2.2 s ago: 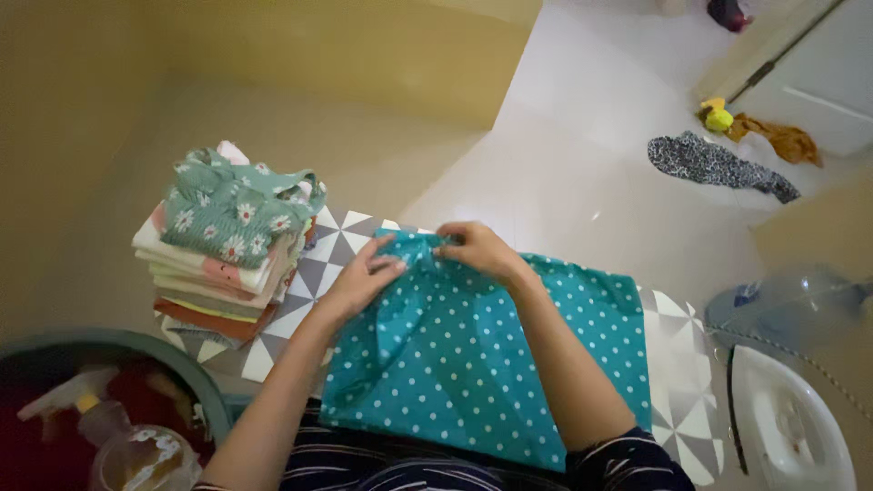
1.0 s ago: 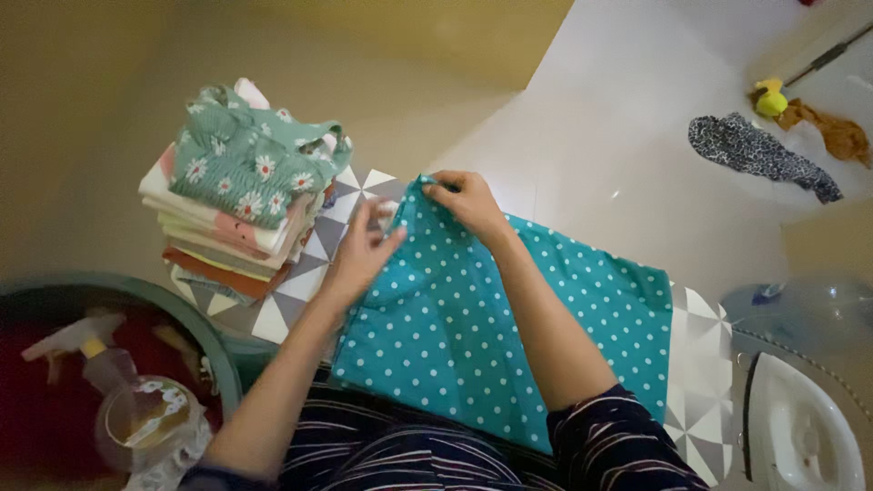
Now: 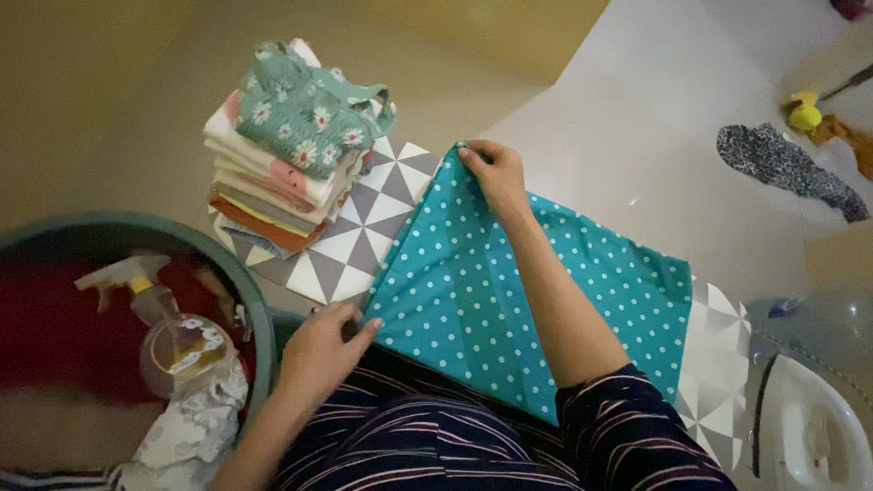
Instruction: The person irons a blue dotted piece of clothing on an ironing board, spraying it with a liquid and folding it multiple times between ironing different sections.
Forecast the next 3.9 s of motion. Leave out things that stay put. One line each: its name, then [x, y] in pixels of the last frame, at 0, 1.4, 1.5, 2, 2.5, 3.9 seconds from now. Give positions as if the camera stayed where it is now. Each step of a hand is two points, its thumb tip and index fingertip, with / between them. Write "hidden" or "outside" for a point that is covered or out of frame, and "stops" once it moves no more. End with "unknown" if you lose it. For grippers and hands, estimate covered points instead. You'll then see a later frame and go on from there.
teal polka-dot cloth: [521, 293] [513, 294] [515, 293] [528, 293] [516, 287] [540, 280]
left hand: [378, 325]/[355, 330] [369, 320]/[358, 316] [363, 315]/[356, 313] [507, 261]/[511, 235] [510, 216]/[495, 170] [555, 320]/[569, 280]
right hand: [463, 155]/[464, 149] [428, 172]/[440, 161] [433, 168]/[450, 160] [553, 221]/[563, 209] [611, 274]/[641, 253] [629, 345]/[666, 320]

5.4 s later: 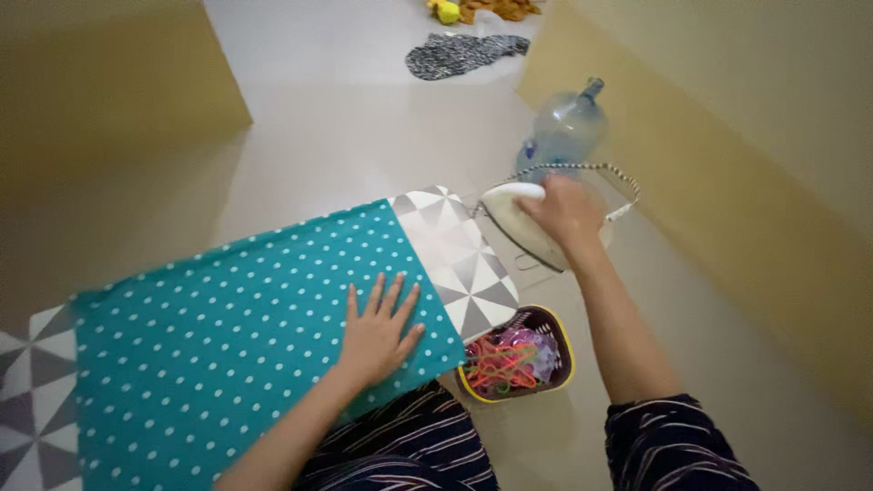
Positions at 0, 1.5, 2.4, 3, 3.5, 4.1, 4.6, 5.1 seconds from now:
teal polka-dot cloth: [259, 348] [293, 341] [296, 339] [286, 338] [261, 368] [296, 326] [288, 329] [282, 340]
white clothes iron: [543, 225] [391, 244] [244, 305] [278, 414] [153, 377] [176, 423] [265, 408] [318, 326]
left hand: [419, 327]/[413, 285] [155, 317]/[138, 294] [147, 308]/[116, 286] [147, 328]/[108, 306] outside/[52, 476] [157, 289]/[147, 271] [173, 303]/[133, 274] [252, 282]/[251, 254]
right hand: [516, 204]/[545, 195] [361, 223]/[398, 214] [208, 300]/[253, 274] [267, 437]/[280, 393] [106, 373]/[167, 330] [123, 442]/[183, 390] [244, 426]/[268, 376] [300, 333]/[323, 302]

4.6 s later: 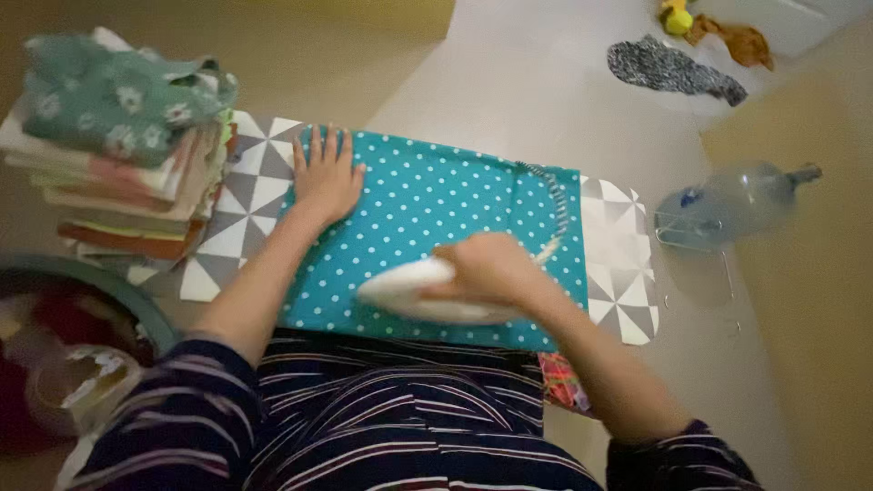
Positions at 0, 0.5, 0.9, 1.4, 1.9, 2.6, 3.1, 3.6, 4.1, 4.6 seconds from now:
teal polka-dot cloth: [434, 237] [429, 245] [431, 242] [429, 249] [424, 253] [440, 259] [452, 227] [442, 206] [444, 233] [427, 236]
white clothes iron: [439, 292] [500, 250] [520, 321] [586, 280] [611, 236] [665, 257] [665, 257] [665, 257] [665, 257] [642, 248]
left hand: [365, 167]/[347, 127] [434, 183]/[440, 159] [444, 187]/[448, 154] [473, 221]/[470, 185] [470, 225]/[463, 181] [399, 160]/[398, 146] [344, 112]/[358, 99] [290, 267]/[293, 250] [288, 308]/[294, 303] [456, 256]/[460, 220]
right hand: [421, 296]/[440, 268] [481, 247]/[499, 232] [510, 347]/[530, 320] [571, 289]/[592, 269] [594, 204]/[621, 209] [546, 195]/[546, 163] [589, 164]/[585, 152] [596, 293]/[587, 267] [587, 323]/[571, 309] [646, 216]/[671, 201]

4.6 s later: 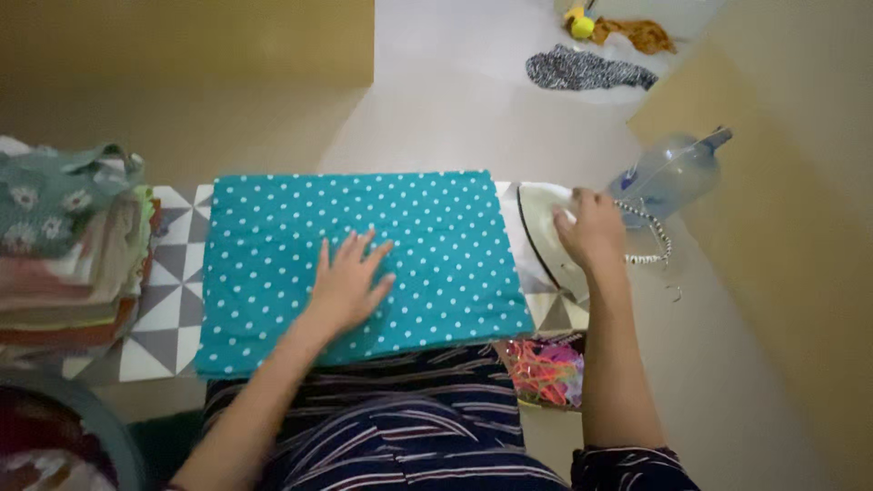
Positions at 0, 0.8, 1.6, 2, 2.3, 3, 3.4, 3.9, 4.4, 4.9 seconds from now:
white clothes iron: [563, 239] [383, 221] [469, 227] [506, 226] [526, 238] [281, 238] [289, 211] [329, 295] [422, 281] [527, 266]
left hand: [390, 280]/[389, 246] [251, 221]/[243, 197] [294, 220]/[267, 193] [363, 228]/[338, 191] [299, 250]/[269, 216] [270, 304]/[209, 279] [268, 304]/[208, 279] [229, 299]/[200, 267] [295, 242]/[297, 218] [301, 272]/[288, 239]
right hand: [556, 209]/[576, 191] [354, 215]/[379, 182] [442, 206]/[470, 196] [478, 199]/[513, 200] [500, 214]/[530, 222] [251, 244]/[276, 209] [256, 198]/[287, 176] [296, 308]/[319, 272] [390, 276]/[413, 243] [501, 245]/[537, 241]

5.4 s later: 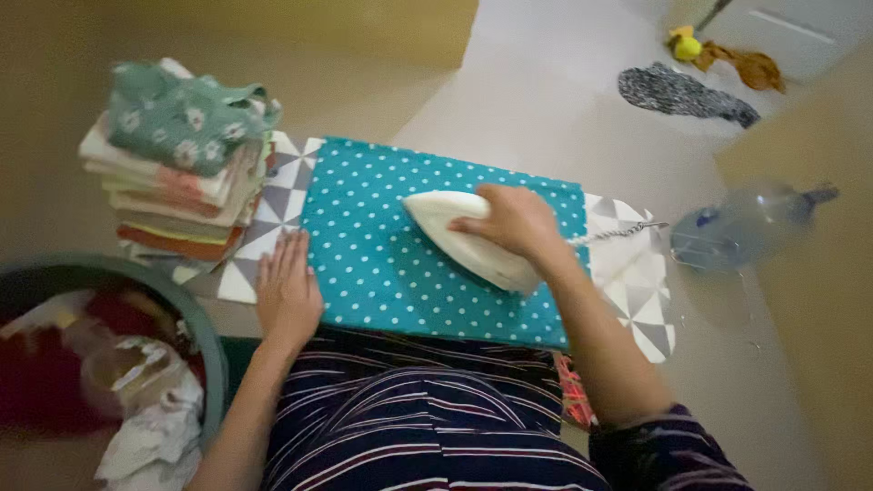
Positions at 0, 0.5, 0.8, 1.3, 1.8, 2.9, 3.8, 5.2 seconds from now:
teal polka-dot cloth: [439, 245] [443, 238] [441, 237] [441, 239] [453, 248] [461, 242] [381, 226] [372, 237]
white clothes iron: [473, 240] [400, 272] [429, 296] [566, 303] [659, 288] [674, 288] stops
left hand: [309, 269]/[300, 231] [297, 234]/[294, 222] [367, 225]/[367, 198] [442, 258]/[434, 219] [462, 277]/[460, 236] [477, 359]/[487, 320] [359, 229]/[360, 178] [295, 296]/[272, 267]
right hand: [448, 227]/[477, 194] [366, 275]/[388, 244] [405, 314]/[416, 280] [542, 287]/[577, 282] [641, 259]/[677, 263] [593, 284]/[602, 269] [403, 320]/[404, 260] [445, 330]/[402, 301]

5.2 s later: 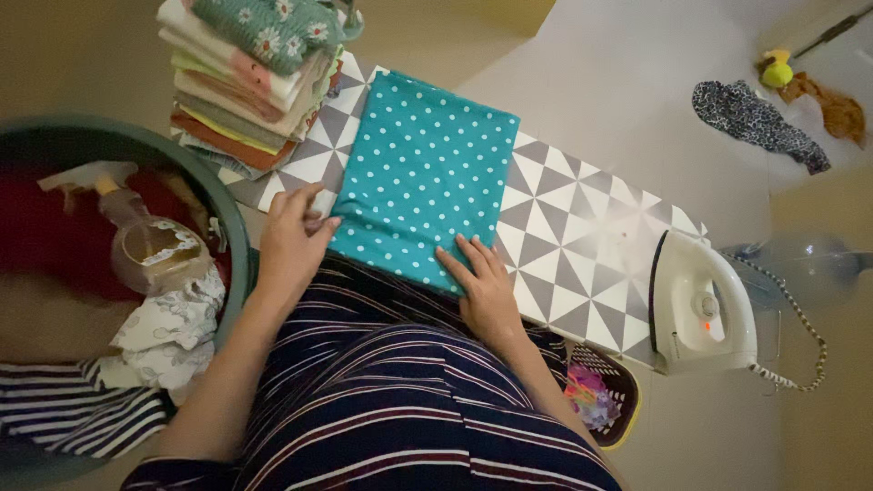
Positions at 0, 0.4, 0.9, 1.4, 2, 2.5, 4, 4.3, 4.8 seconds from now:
teal polka-dot cloth: [426, 180] [423, 186] [542, 135] [524, 182] [509, 189] [538, 179] [503, 226] [508, 235] [525, 232]
left hand: [337, 221]/[320, 186] [345, 236]/[325, 216] [510, 26]/outside [425, 112]/[409, 106] [461, 242]/[444, 220] [458, 194]/[454, 140] [467, 144]/[464, 116] [473, 151]/[471, 140] [469, 175]/[479, 153]
right hand: [473, 291]/[439, 252] [482, 285]/[492, 244] [681, 135]/[673, 109] [511, 271]/[521, 239] [541, 255]/[553, 247] [631, 223]/[662, 191] [582, 211]/[616, 190] [605, 195]/[611, 185] [629, 281]/[634, 277]

